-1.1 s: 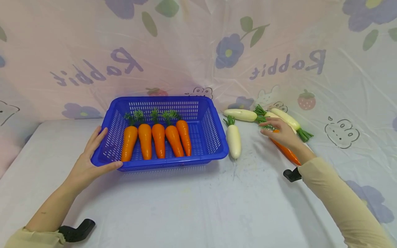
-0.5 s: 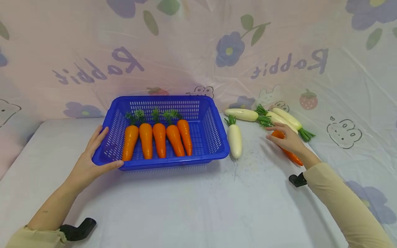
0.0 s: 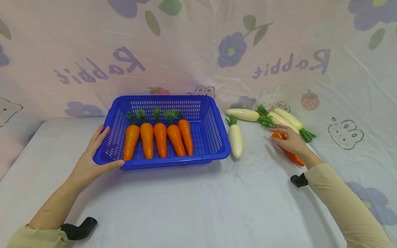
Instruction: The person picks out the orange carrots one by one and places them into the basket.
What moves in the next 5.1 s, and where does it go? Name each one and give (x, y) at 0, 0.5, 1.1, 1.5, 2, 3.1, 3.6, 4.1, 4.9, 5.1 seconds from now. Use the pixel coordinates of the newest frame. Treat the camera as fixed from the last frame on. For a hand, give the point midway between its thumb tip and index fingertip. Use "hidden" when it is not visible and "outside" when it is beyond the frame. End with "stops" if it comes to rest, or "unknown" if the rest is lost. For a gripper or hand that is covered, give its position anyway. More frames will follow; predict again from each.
orange carrot with green top: (288, 149) (287, 149) (275, 151) (269, 150) (264, 151) (257, 141) (251, 129) (242, 121) (227, 110) (222, 106)
right hand: (273, 135) (274, 137) (268, 140) (264, 140) (259, 141) (254, 132) (248, 121) (239, 110) (224, 98) (219, 93)

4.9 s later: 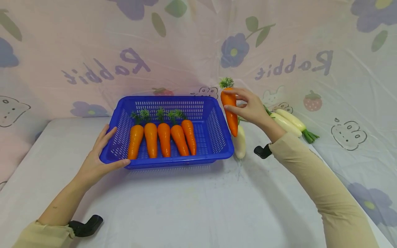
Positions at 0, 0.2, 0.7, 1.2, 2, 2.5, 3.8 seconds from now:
orange carrot with green top: (230, 110) (225, 107) (213, 101) (202, 100) (200, 119) (199, 130) (200, 137)
right hand: (227, 99) (223, 93) (209, 87) (199, 85) (194, 109) (193, 120) (199, 105)

